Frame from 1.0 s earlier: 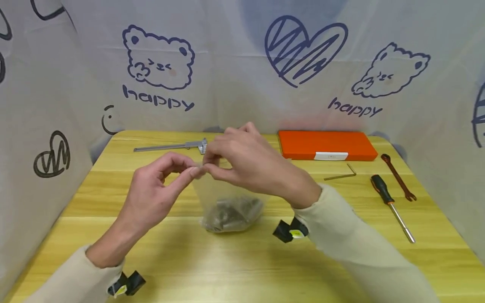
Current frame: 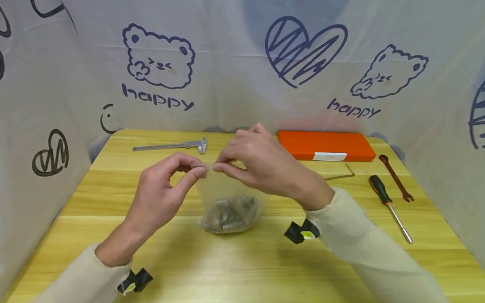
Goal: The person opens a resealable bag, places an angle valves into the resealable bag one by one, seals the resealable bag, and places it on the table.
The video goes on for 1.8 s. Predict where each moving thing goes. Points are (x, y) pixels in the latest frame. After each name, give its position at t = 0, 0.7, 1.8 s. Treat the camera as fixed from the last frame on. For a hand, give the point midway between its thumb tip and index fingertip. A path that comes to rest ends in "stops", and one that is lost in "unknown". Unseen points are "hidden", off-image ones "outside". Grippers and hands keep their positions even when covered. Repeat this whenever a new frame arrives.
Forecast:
right hand: (215, 170) (227, 169) unknown

